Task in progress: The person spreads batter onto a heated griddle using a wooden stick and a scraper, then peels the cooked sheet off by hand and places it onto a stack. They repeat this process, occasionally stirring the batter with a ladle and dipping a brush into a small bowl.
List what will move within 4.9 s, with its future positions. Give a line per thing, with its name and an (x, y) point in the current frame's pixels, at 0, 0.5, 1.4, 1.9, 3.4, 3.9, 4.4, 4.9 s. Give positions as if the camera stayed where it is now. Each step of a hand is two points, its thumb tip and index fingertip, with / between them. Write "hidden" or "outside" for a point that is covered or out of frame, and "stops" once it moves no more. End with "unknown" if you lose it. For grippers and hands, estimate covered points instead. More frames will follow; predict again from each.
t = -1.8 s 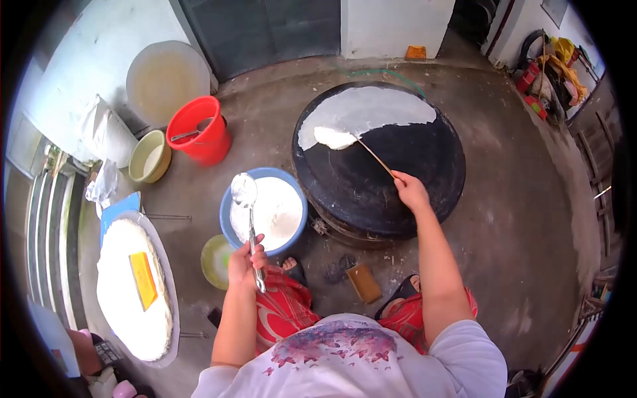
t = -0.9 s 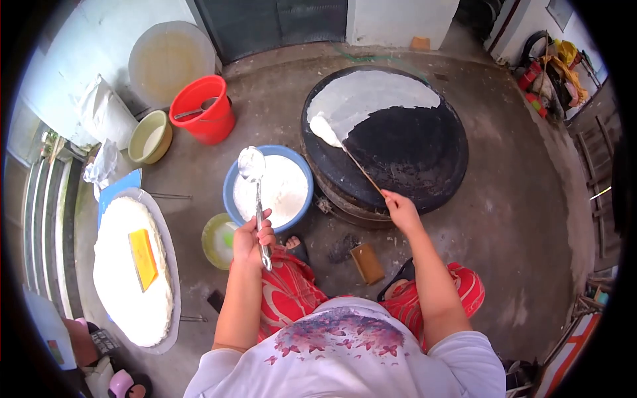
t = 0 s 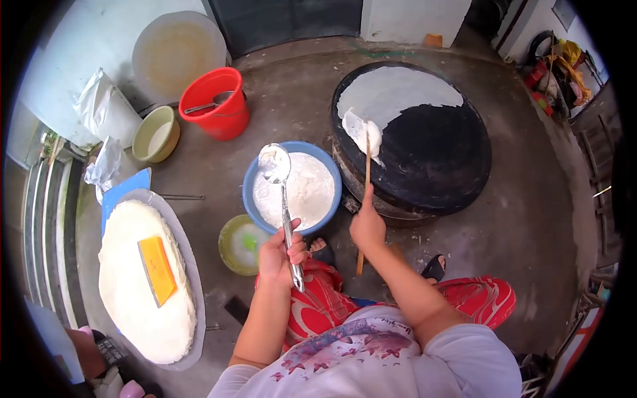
long wooden spreading stick: (367, 179) (364, 191) (399, 201) (437, 216) (486, 196) (495, 158) (483, 126) (478, 116)
metal ladle: (285, 209) (282, 211) (291, 214) (297, 211) (324, 192) (333, 185) (341, 179) (343, 177)
left hand: (281, 228)/(296, 221) (278, 230)/(293, 223) (284, 228)/(300, 223) (291, 226)/(307, 221) (317, 206)/(331, 201) (325, 199)/(339, 196) (334, 194)/(347, 191) (335, 192)/(349, 188)
right hand: (358, 216)/(376, 186) (356, 226)/(374, 199) (389, 238)/(402, 210) (429, 236)/(440, 216) (496, 219)/(494, 206) (507, 177)/(503, 164) (495, 148)/(490, 134) (488, 134)/(483, 122)

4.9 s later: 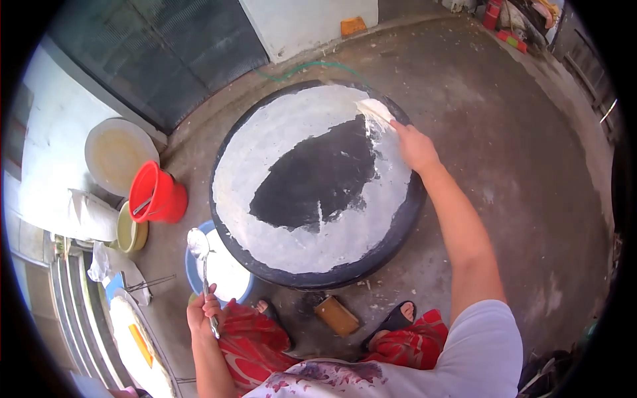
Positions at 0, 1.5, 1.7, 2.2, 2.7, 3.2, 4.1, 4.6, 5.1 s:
long wooden spreading stick: (386, 119) (330, 183) (361, 187) (309, 205) (271, 254) (294, 256) (365, 218) (414, 192) (396, 218)
metal ladle: (205, 277) (193, 295) (191, 297) (189, 299) (187, 301) (188, 303) (191, 301) stops
left hand: (201, 292)/(211, 286) (192, 308)/(202, 303) (190, 309)/(200, 304) (190, 311)/(198, 306) (188, 312)/(196, 308) (188, 313)/(196, 308) (189, 312)/(198, 308) stops
right hand: (409, 140)/(400, 124) (349, 203)/(348, 194) (374, 211)/(373, 200) (331, 223)/(326, 213) (303, 282)/(286, 266) (318, 282)/(308, 264) (376, 253)/(375, 233) (423, 210)/(422, 196) (407, 234)/(404, 222)

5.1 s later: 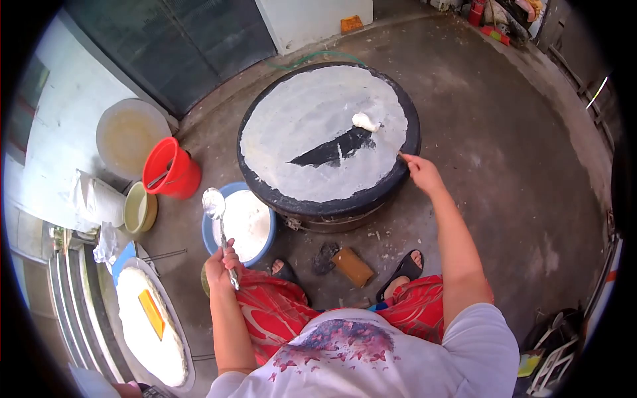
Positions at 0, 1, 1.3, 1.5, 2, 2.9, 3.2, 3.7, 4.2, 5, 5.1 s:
long wooden spreading stick: (400, 153) (391, 189) (349, 197) (365, 199) (326, 205) (339, 191) (271, 256) (360, 221) (357, 212) (377, 203) (383, 200)
metal ladle: (223, 235) (224, 235) (225, 235) (222, 238) (240, 200) (257, 197) (193, 204) (217, 250) (235, 253) (240, 252) (240, 252)
left hand: (220, 247)/(230, 240) (218, 252)/(229, 246) (216, 255)/(229, 249) (213, 263)/(226, 257) (230, 252)/(228, 239) (239, 220)/(252, 215) (178, 236)/(189, 225) (209, 261)/(217, 259) (221, 267)/(233, 265) (224, 291)/(232, 284) (225, 292)/(233, 285)
right hand: (410, 164)/(406, 157) (401, 202)/(395, 193) (366, 208)/(363, 199) (376, 215)/(372, 207) (341, 219)/(339, 211) (345, 208)/(347, 197) (289, 260)/(286, 254) (363, 244)/(368, 225) (370, 242)/(369, 226) (381, 218)/(380, 206) (387, 209)/(386, 198)

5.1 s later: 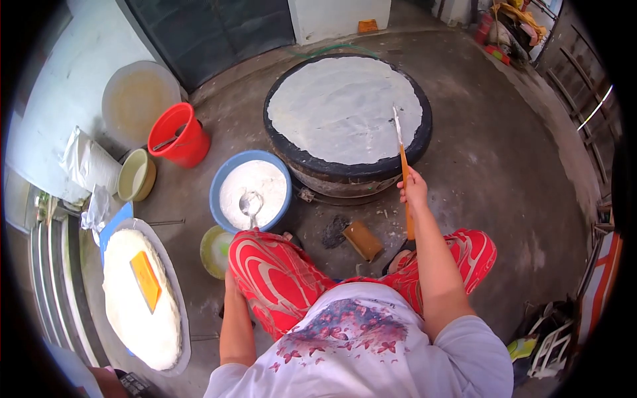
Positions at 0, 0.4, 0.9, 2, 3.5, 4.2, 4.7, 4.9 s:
long wooden spreading stick: (404, 167) (397, 153) (418, 157) (376, 171) (412, 137) (335, 145) (387, 146) (364, 140)
right hand: (408, 174)/(406, 167) (399, 166)/(399, 155) (422, 165)/(420, 158) (390, 185)/(384, 175) (414, 151)/(411, 144) (358, 170)/(354, 156) (397, 170)/(394, 162) (380, 167)/(379, 159)

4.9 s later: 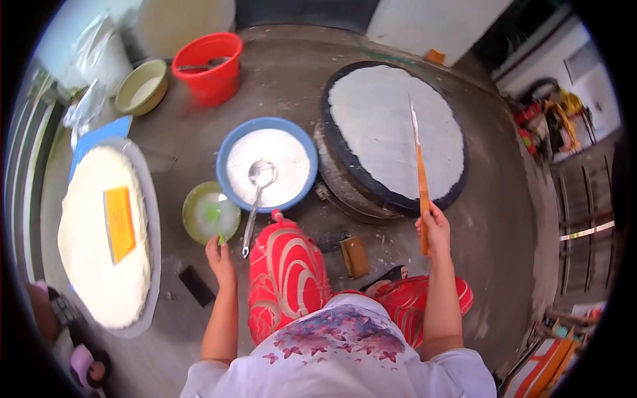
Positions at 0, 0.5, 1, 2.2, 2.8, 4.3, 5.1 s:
long wooden spreading stick: (422, 179) (281, 205) (259, 212) (260, 210) (310, 165) (292, 178) (291, 168)
orange scraper with metal blade: (119, 224) (119, 224) (119, 224) (119, 224) (119, 224) (166, 170) (475, 194)
left hand: (223, 244)/(218, 237) (230, 249)/(220, 245) (218, 251)/(221, 254) (222, 255)/(224, 255) (229, 244)/(215, 233) (144, 213)/(139, 191) (327, 239)/(330, 211)
right hand: (426, 212)/(425, 202) (286, 208)/(278, 200) (261, 210)/(253, 205) (262, 221)/(254, 209) (311, 190)/(309, 181) (348, 234)/(350, 217) (478, 198)/(484, 198)

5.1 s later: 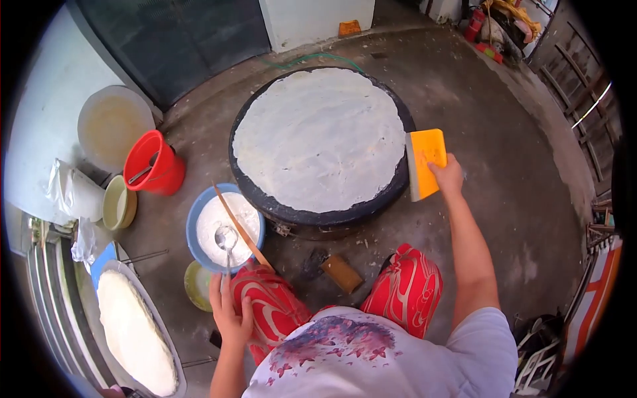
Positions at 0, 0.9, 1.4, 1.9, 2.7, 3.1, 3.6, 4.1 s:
orange scraper with metal blade: (426, 163) (418, 167) (417, 124) (384, 74) (229, 189) (307, 262) (423, 163) (313, 274)
left hand: (244, 299)/(229, 279) (251, 288)/(237, 267) (247, 283)/(232, 261) (237, 255)/(226, 243) (232, 277)/(219, 264) (232, 299)/(218, 283) (232, 306)/(218, 292) (243, 277)/(227, 257)
right hand: (432, 164)/(442, 159) (428, 174)/(433, 163) (424, 121)/(434, 112) (394, 71)/(398, 61) (219, 162)/(210, 167) (317, 247)/(313, 243) (429, 169)/(438, 162) (327, 284)/(325, 264)

